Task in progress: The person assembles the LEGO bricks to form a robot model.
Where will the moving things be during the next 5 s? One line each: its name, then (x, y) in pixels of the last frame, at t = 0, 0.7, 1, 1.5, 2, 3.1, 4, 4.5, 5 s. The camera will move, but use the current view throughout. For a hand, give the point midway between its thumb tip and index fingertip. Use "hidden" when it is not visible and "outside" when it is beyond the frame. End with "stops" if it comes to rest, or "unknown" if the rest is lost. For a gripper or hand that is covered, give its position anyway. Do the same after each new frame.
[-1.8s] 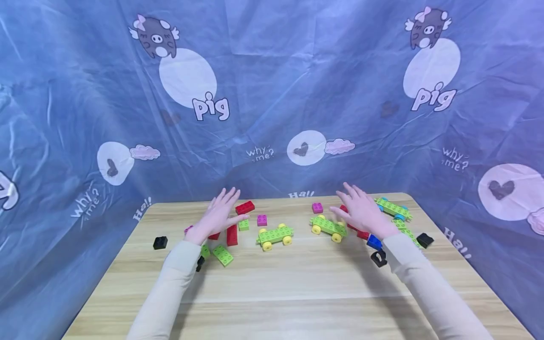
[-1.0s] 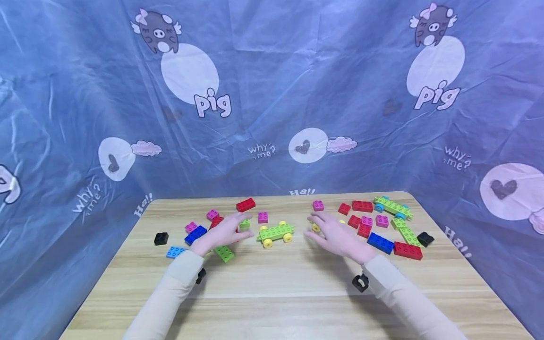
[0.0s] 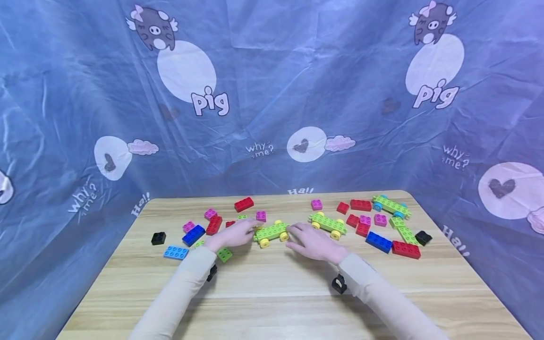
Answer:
green car base with yellow wheels: (272, 231) (272, 235) (273, 237) (276, 239) (276, 240) (280, 243) (286, 247) stops
left hand: (264, 229) (265, 239) (267, 244) (271, 247) (273, 240) (278, 245) (284, 252) (285, 253) (284, 247)
right hand: (291, 238) (290, 238) (290, 238) (288, 240) (288, 241) (293, 245) (299, 249) stops

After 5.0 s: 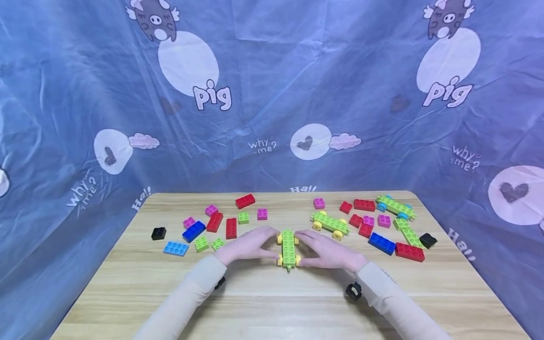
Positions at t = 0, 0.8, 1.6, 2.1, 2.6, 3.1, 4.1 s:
pink square brick: (262, 214) (262, 214) (266, 224) (266, 227) stops
left hand: (285, 246) (274, 216) (271, 225) (273, 229) stops

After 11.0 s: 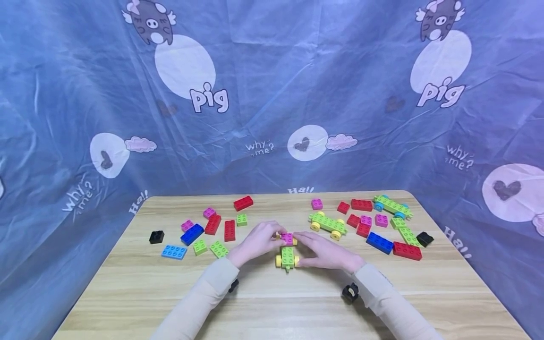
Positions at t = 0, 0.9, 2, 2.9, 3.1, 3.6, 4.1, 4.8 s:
left hand: (292, 241) (289, 240) (289, 240) (283, 240) (276, 240) (252, 246) (235, 254) (237, 261)

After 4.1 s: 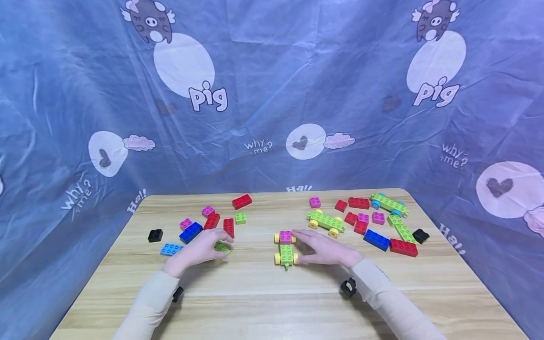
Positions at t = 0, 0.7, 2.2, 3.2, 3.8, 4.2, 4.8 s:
lime green rectangular brick: (221, 247) (225, 250) (244, 253) (248, 253) (249, 252) (253, 249) (261, 245)
left hand: (235, 252) (236, 258) (249, 255) (252, 256) (253, 256) (257, 252) (266, 246)

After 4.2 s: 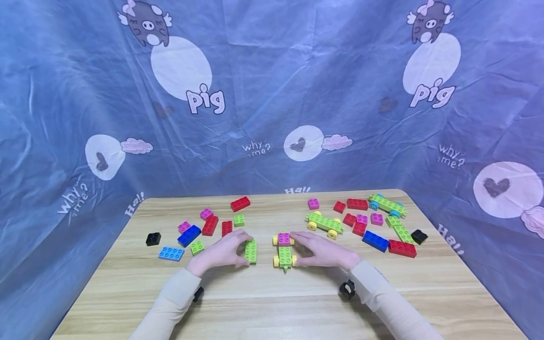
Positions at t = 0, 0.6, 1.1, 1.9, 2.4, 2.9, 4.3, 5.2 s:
lime green rectangular brick: (251, 251) (259, 246) (268, 239) (278, 237) (281, 236) stops
left hand: (256, 254) (264, 248) (273, 242) (283, 239) (287, 238) stops

